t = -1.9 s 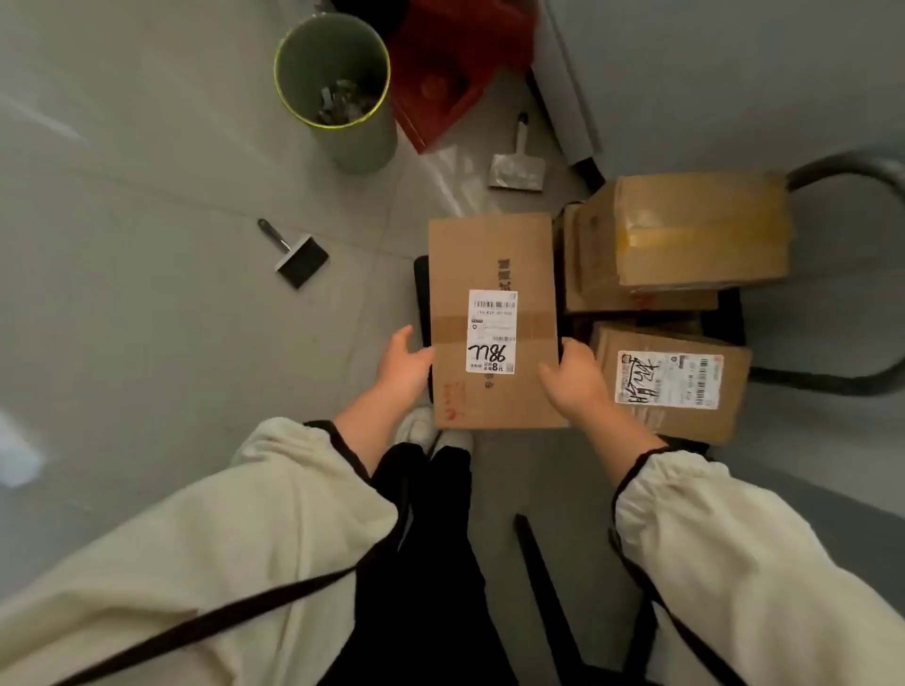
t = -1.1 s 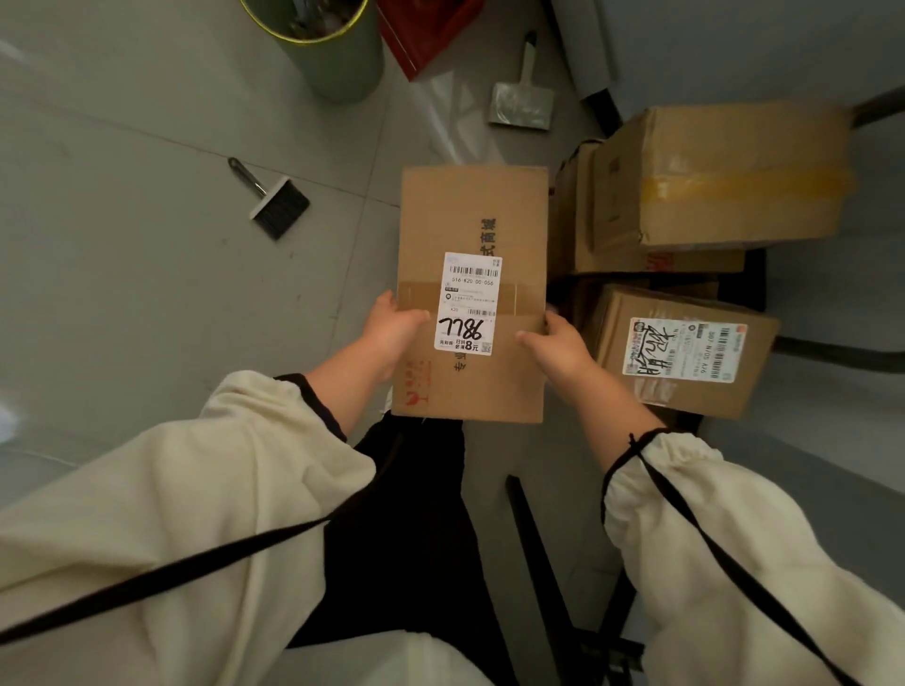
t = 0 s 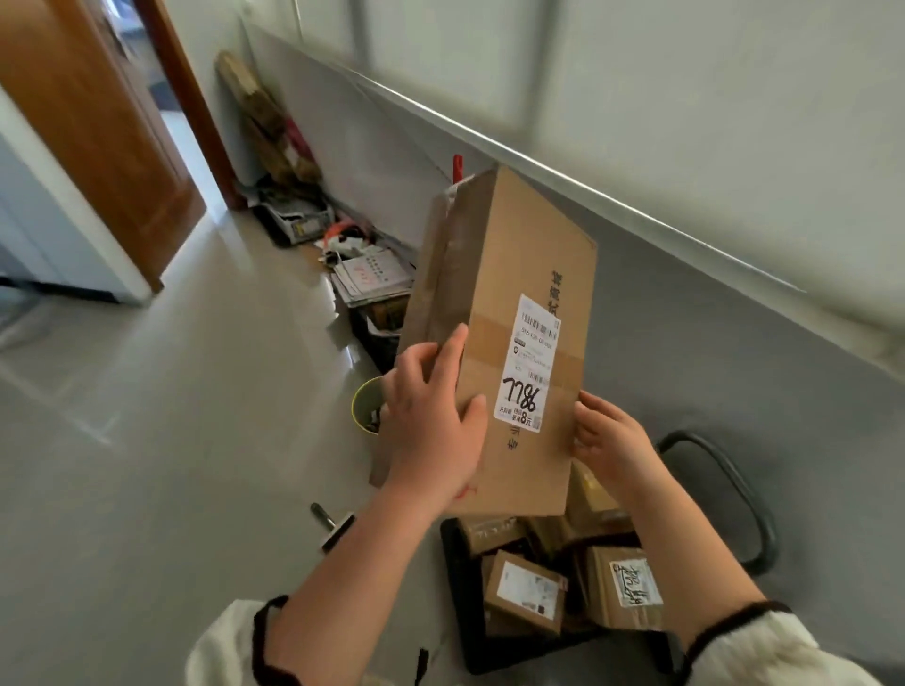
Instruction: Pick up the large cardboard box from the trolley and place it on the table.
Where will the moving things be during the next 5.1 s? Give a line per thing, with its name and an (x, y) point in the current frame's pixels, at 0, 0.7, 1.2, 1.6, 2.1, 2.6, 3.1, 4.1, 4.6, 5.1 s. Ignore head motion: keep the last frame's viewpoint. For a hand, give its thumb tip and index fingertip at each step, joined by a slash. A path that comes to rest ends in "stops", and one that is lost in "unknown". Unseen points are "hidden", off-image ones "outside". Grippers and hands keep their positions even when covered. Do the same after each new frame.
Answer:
large flat cardboard box: (495, 347) (511, 305) (552, 264) (539, 239) (559, 211) (546, 297) (561, 282) (587, 310) (598, 318) (581, 297)
left hand: (478, 393)/(457, 321) (435, 364)/(415, 314) (456, 329)/(438, 266) (457, 339)/(426, 296) (453, 287)/(432, 233) (425, 200)/(421, 207) (448, 184)/(450, 196) (595, 336)/(531, 231) (594, 368)/(555, 295) (597, 394)/(567, 296)
right hand: (568, 409)/(564, 393) (588, 358)/(594, 307) (638, 332)/(661, 306) (672, 284)/(635, 284) (649, 264)/(639, 246) (651, 232)/(649, 234) (669, 199)/(651, 212) (617, 335)/(588, 364) (651, 325)/(595, 330) (622, 367)/(612, 344)

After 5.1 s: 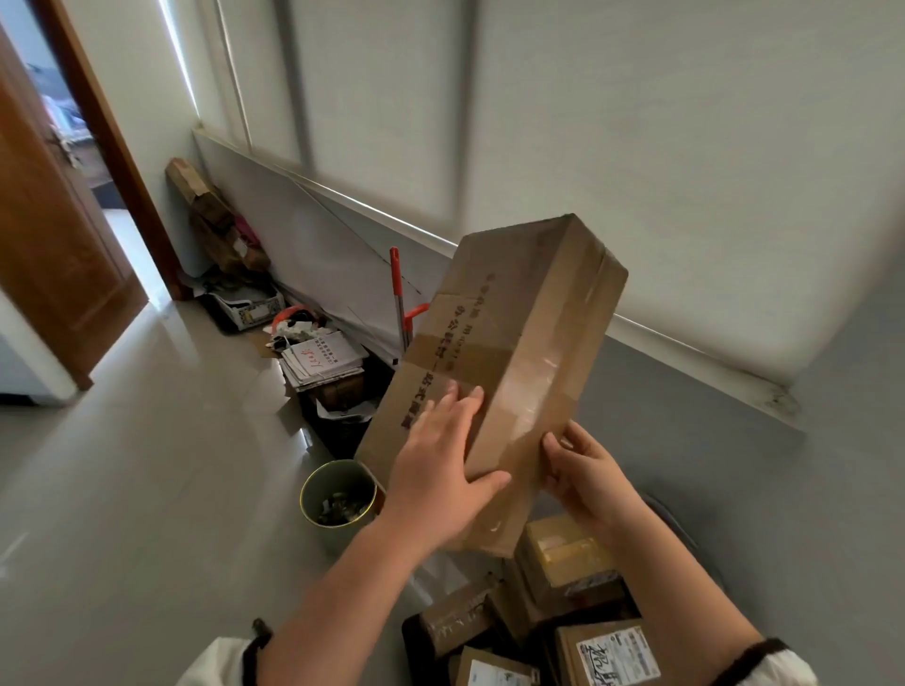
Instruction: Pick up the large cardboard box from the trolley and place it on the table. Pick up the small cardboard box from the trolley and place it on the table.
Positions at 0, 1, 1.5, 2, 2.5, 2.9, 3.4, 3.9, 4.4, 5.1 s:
large flat cardboard box: (492, 379) (650, 526) outside outside outside outside outside outside outside outside
left hand: (513, 470)/(476, 381) (569, 535)/(573, 520) outside outside outside outside outside outside outside (535, 571)/(509, 495)
right hand: (537, 440)/(526, 419) (622, 568)/(666, 490) outside outside outside outside outside outside outside outside/(712, 624)

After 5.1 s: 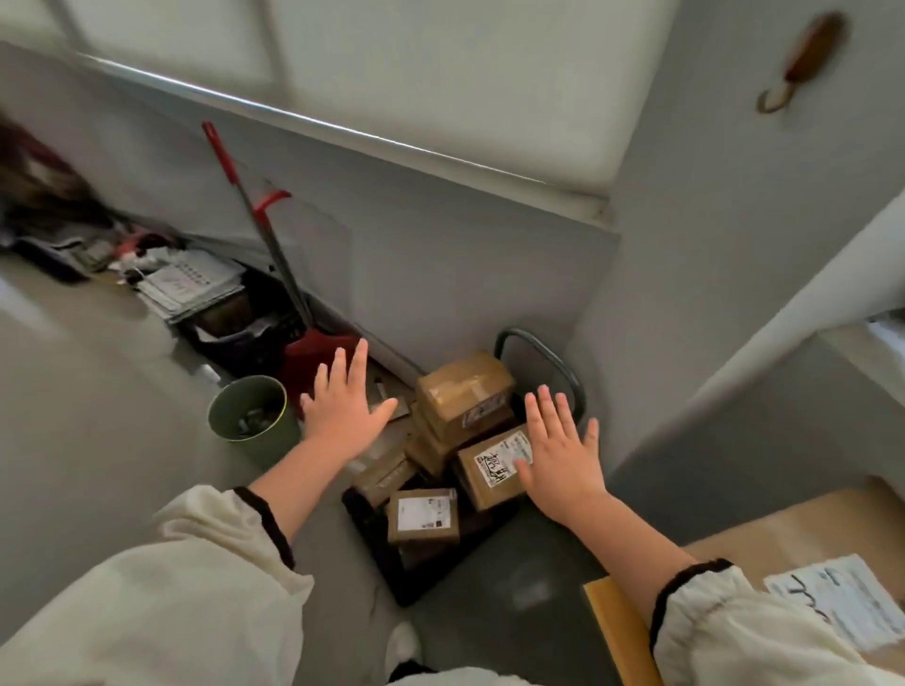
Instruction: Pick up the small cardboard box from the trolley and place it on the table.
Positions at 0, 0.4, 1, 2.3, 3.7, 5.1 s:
small cardboard box with yellow tape: (465, 396) (465, 396) (470, 386) (343, 296) (256, 259) (207, 160)
left hand: (393, 395)/(358, 338) (391, 388)/(360, 343) (461, 425)/(425, 388) (268, 272)/(268, 301) (129, 258)/(182, 262) (83, 136)/(19, 84)
right hand: (516, 450)/(534, 390) (481, 432)/(504, 388) (508, 404)/(516, 372) (394, 257)/(395, 248) (299, 204)/(318, 221) (274, 164)/(272, 117)

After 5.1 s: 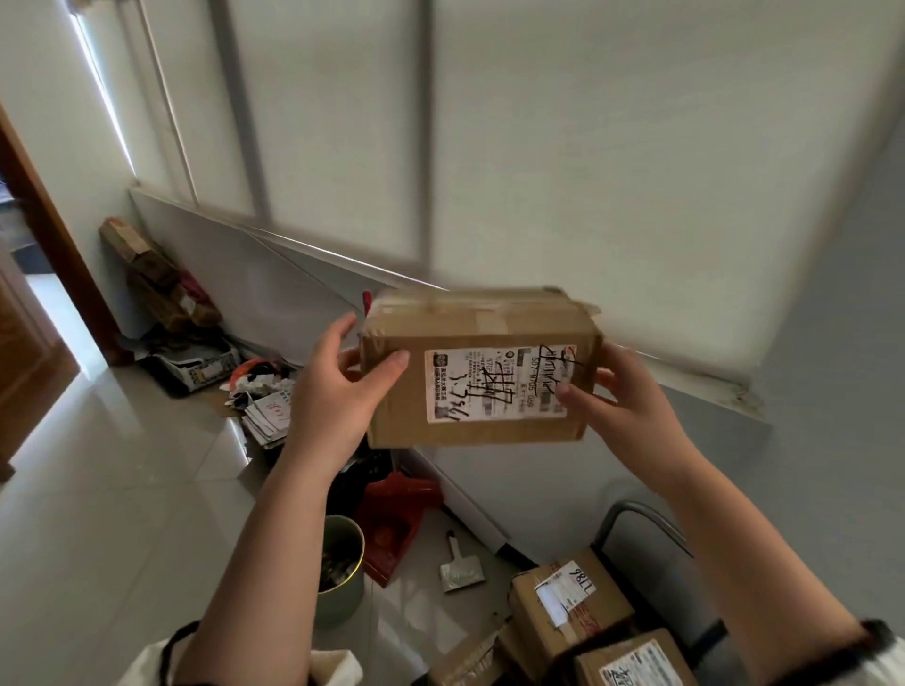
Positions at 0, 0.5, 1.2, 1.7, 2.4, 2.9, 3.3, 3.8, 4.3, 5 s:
small cardboard box with yellow tape: (481, 371) (517, 372) (586, 386) (625, 383) (715, 464) outside hidden hidden hidden outside
left hand: (404, 353)/(354, 308) (418, 363)/(413, 346) (482, 334)/(468, 389) (526, 388)/(497, 327) (527, 407)/(518, 384) outside unknown
right hand: (551, 383)/(558, 348) (605, 427)/(614, 338) (698, 362)/(659, 353) (719, 340)/(695, 350) (871, 437)/(851, 470) outside unknown

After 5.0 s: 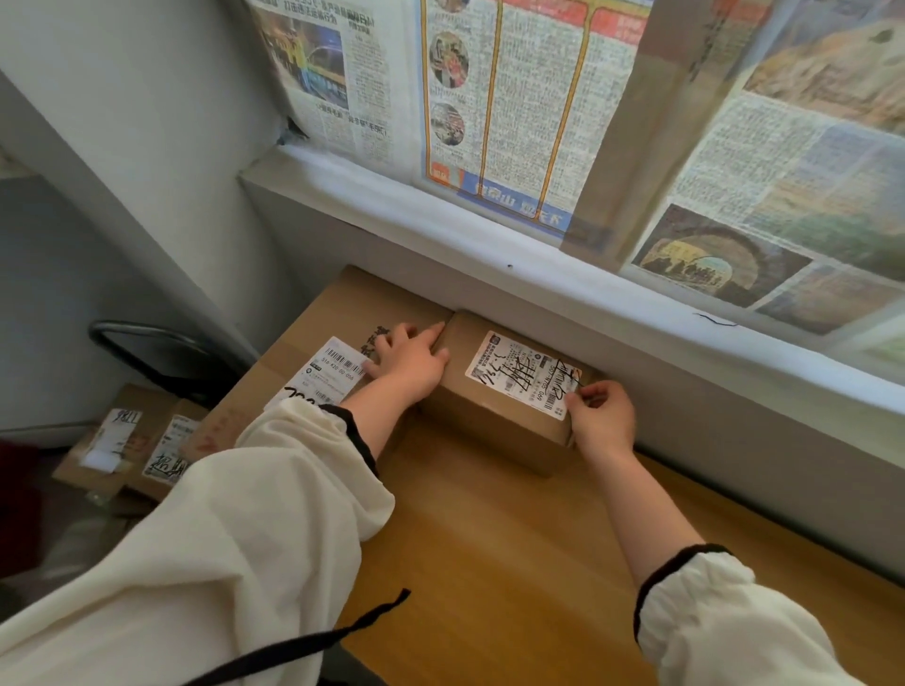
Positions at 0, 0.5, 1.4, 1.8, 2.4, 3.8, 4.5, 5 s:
small cardboard box with yellow tape: (512, 389) (485, 380) stops
small cardboard box with white and red tape: (170, 448) (170, 448) (170, 448) (170, 448) (169, 454) outside outside hidden
left hand: (445, 348)/(440, 320) (281, 347)/(285, 335) outside (13, 514)/(5, 519) (128, 478)/(143, 485) outside outside unknown
right hand: (569, 390)/(580, 392) (575, 397)/(575, 383) (21, 461)/(38, 434) (113, 444)/(139, 426) (199, 427)/(211, 418) outside outside outside

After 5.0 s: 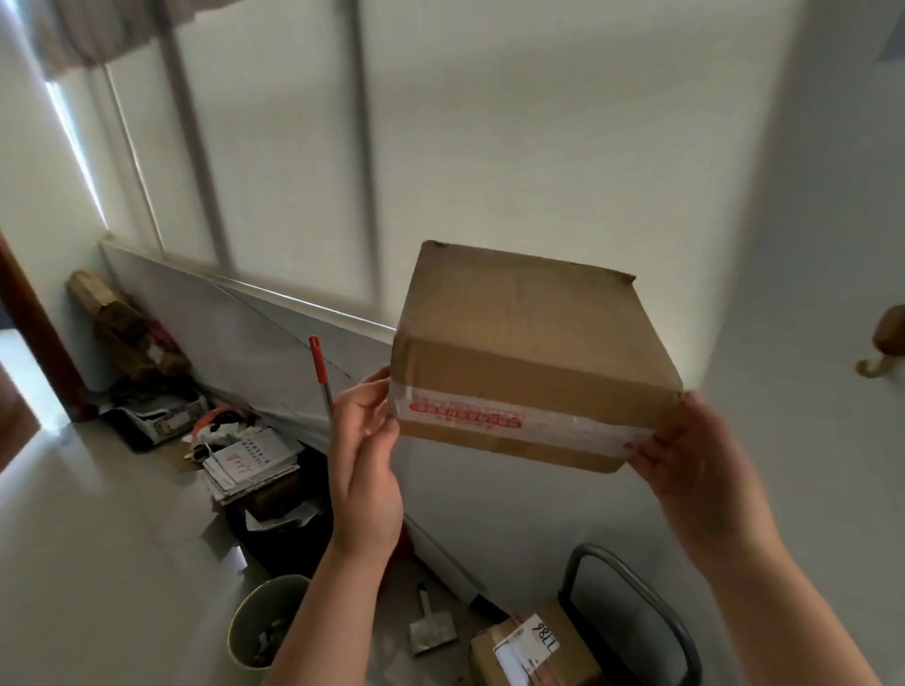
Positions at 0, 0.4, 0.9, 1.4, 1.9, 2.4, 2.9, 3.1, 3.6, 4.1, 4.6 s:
small cardboard box with white and red tape: (530, 356) (518, 396) (531, 420) (543, 418) (482, 486) (619, 567) hidden hidden hidden hidden hidden
left hand: (388, 416)/(401, 385) (373, 422)/(410, 419) (430, 438)/(442, 411) (427, 438)/(448, 418) (329, 426)/(397, 439) (509, 548)/(513, 517) outside unknown
right hand: (673, 395)/(639, 401) (651, 445)/(614, 423) (636, 470)/(626, 443) (659, 464)/(625, 446) (632, 490)/(590, 471) (744, 599)/(723, 578) unknown

